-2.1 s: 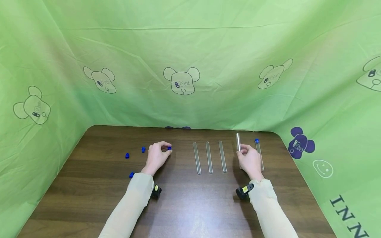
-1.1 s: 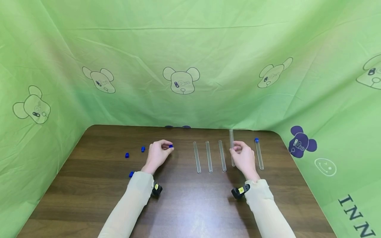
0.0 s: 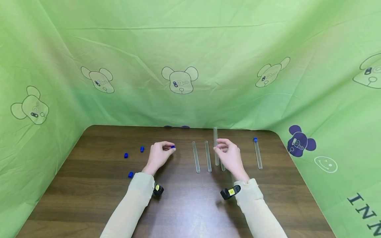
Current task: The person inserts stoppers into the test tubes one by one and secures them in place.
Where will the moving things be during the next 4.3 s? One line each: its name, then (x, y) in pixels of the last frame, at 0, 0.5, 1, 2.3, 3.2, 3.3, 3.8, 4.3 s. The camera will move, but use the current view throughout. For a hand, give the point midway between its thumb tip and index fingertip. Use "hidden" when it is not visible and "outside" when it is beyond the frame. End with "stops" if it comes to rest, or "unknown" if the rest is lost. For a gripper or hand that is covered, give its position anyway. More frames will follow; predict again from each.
clear glass test tube: (216, 146) (207, 152) (201, 157) (189, 167) stops
blue stopper: (173, 147) (173, 146) (173, 144) (179, 143) (182, 144) stops
left hand: (185, 147) (185, 146) (186, 144) (190, 141) (192, 142) (192, 143) (195, 145) (196, 145)
right hand: (225, 144) (216, 151) (210, 155) (197, 164) stops

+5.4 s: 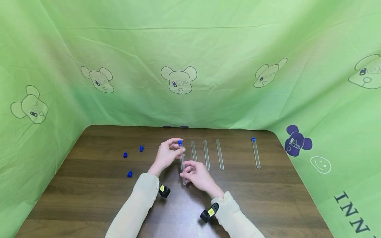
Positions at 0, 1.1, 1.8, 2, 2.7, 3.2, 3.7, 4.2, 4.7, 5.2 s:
clear glass test tube: (182, 164) (183, 164) (186, 162) (186, 162) (187, 162) (188, 161) (188, 160) (191, 158) (196, 157) (202, 155)
blue stopper: (180, 143) (181, 142) (184, 141) (185, 140) (185, 141) (185, 140) (185, 139) (189, 138) (193, 137) (201, 135)
left hand: (194, 144) (195, 144) (198, 142) (198, 142) (198, 142) (199, 141) (199, 140) (195, 139) (190, 140) (183, 141)
right hand: (191, 169) (192, 168) (195, 166) (195, 166) (196, 166) (197, 165) (198, 164) (200, 162) (205, 161) (211, 159)

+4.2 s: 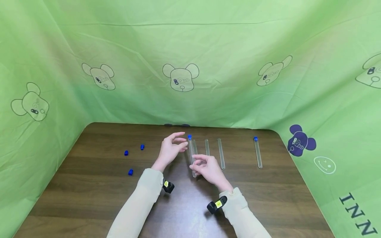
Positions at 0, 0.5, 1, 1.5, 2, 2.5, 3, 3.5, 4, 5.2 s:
clear glass test tube: (192, 157) (197, 156) (204, 154) (209, 153) (216, 152) (222, 150) (227, 150) (232, 150) (237, 150) (245, 154)
blue stopper: (190, 137) (195, 136) (202, 134) (209, 133) (216, 132) (223, 131) (229, 131) (233, 130) (239, 131) (243, 139)
left hand: (196, 138) (192, 139) (184, 140) (175, 140) (167, 139) (160, 138) (156, 139) (155, 144) (157, 149) (158, 150)
right hand: (201, 161) (206, 160) (213, 158) (218, 157) (224, 157) (231, 155) (236, 154) (241, 153) (246, 153) (254, 158)

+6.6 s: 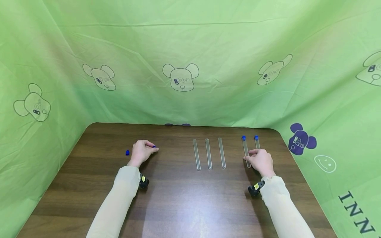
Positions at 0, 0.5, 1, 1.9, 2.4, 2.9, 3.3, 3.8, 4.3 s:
blue stopper: (154, 147) (154, 147) (155, 148) (160, 150) (163, 150) (164, 151) stops
left hand: (166, 148) (167, 149) (167, 148) (172, 150) (175, 151) (177, 152) stops
right hand: (256, 155) (257, 151) (255, 149) (245, 148) (237, 150) (232, 153) stops

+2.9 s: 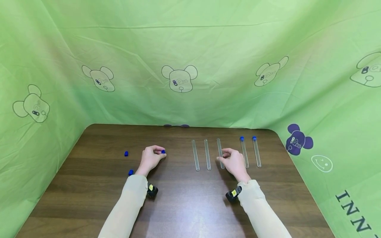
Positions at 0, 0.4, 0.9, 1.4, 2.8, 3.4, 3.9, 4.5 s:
clear glass test tube: (220, 153) (220, 153) (218, 153) (219, 152) (218, 150) (212, 151) (207, 154) (199, 156)
blue stopper: (163, 151) (164, 152) (165, 152) (165, 151) (165, 151) (165, 149) (166, 147) (167, 145)
left hand: (175, 152) (176, 153) (177, 152) (177, 152) (178, 151) (178, 149) (179, 146) (179, 144)
right hand: (230, 154) (230, 155) (230, 155) (230, 155) (229, 153) (222, 155) (217, 157) (211, 159)

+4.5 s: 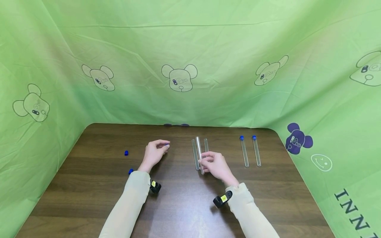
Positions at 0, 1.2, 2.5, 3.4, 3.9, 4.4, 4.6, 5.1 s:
clear glass test tube: (199, 155) (193, 160) (185, 166) stops
blue stopper: (167, 144) (173, 143) (177, 144) stops
left hand: (179, 144) (183, 141) (187, 141) (189, 142) (190, 141) (193, 144) stops
right hand: (210, 159) (204, 164) (195, 169) stops

